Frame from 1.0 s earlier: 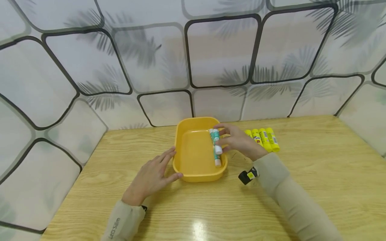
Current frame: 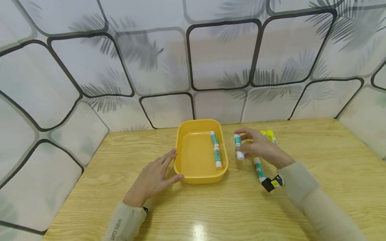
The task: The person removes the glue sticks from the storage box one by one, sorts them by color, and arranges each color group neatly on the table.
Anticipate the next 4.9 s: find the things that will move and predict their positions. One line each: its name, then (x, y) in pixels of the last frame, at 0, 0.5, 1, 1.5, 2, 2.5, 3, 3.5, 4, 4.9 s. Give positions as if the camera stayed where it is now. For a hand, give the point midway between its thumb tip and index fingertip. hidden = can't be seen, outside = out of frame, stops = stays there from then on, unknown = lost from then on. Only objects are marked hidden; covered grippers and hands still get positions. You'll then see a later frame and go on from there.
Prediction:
teal and white glue stick: (239, 147) (248, 151) (256, 153) (263, 157) (268, 162) (270, 168) stops
right hand: (234, 140) (243, 144) (251, 146) (257, 151) (262, 157) (264, 164) (262, 166) (261, 167) (262, 167) (241, 122)

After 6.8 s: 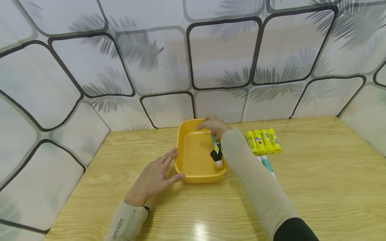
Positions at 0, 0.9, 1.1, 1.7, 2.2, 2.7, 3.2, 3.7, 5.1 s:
teal and white glue stick: (213, 139) (208, 140) (206, 142) (205, 141) (198, 141) (187, 140) (184, 140) (189, 131) (214, 127)
right hand: (200, 125) (199, 126) (198, 127) (199, 131) (199, 131) (188, 132) (183, 136) (189, 126) (213, 122)

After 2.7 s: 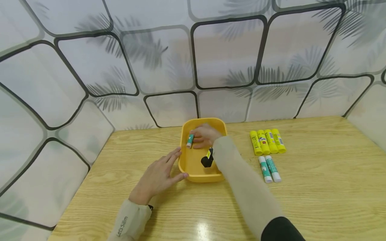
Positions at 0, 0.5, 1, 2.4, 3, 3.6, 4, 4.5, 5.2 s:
teal and white glue stick: (191, 140) (187, 140) (193, 131) (218, 127) (232, 129) (244, 132) (253, 137) (266, 146) (278, 154)
right hand: (192, 131) (187, 135) (193, 126) (216, 121) (230, 124) (242, 127) (251, 132) (264, 139) (275, 148)

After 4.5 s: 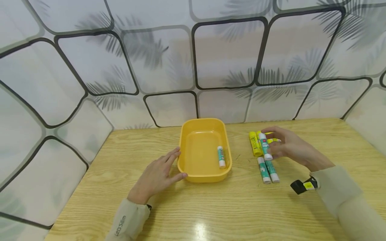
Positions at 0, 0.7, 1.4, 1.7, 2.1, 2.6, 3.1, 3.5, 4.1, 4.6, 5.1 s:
teal and white glue stick: (265, 147) (277, 155) (281, 164) (282, 167) (280, 167) (276, 168) stops
right hand: (264, 140) (274, 149) (277, 158) (276, 163) (274, 163) (273, 143) (245, 127) (228, 128) (214, 134) (206, 142) (201, 147)

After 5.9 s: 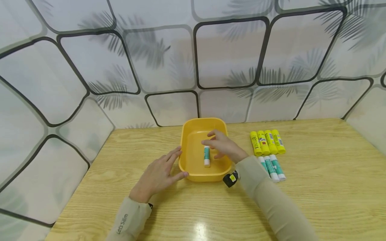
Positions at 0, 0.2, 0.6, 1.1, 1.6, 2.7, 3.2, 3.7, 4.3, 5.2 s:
teal and white glue stick: (207, 156) (207, 156) (201, 157) (189, 158) (187, 160) (199, 151) (206, 148) (212, 145) (222, 143) (241, 144)
right hand: (205, 139) (204, 140) (198, 144) (190, 147) (188, 148) (197, 145) (204, 143) (210, 140) (221, 137) (238, 138)

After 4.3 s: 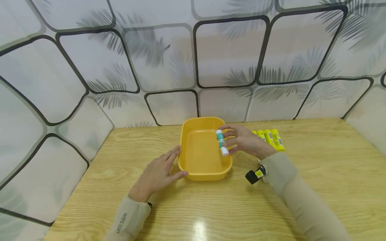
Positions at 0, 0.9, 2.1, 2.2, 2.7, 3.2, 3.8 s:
teal and white glue stick: (222, 143) (240, 144) (264, 147) (266, 147) (274, 149) (280, 154) (287, 162)
right hand: (220, 136) (238, 138) (260, 140) (263, 140) (270, 142) (276, 146) (282, 153)

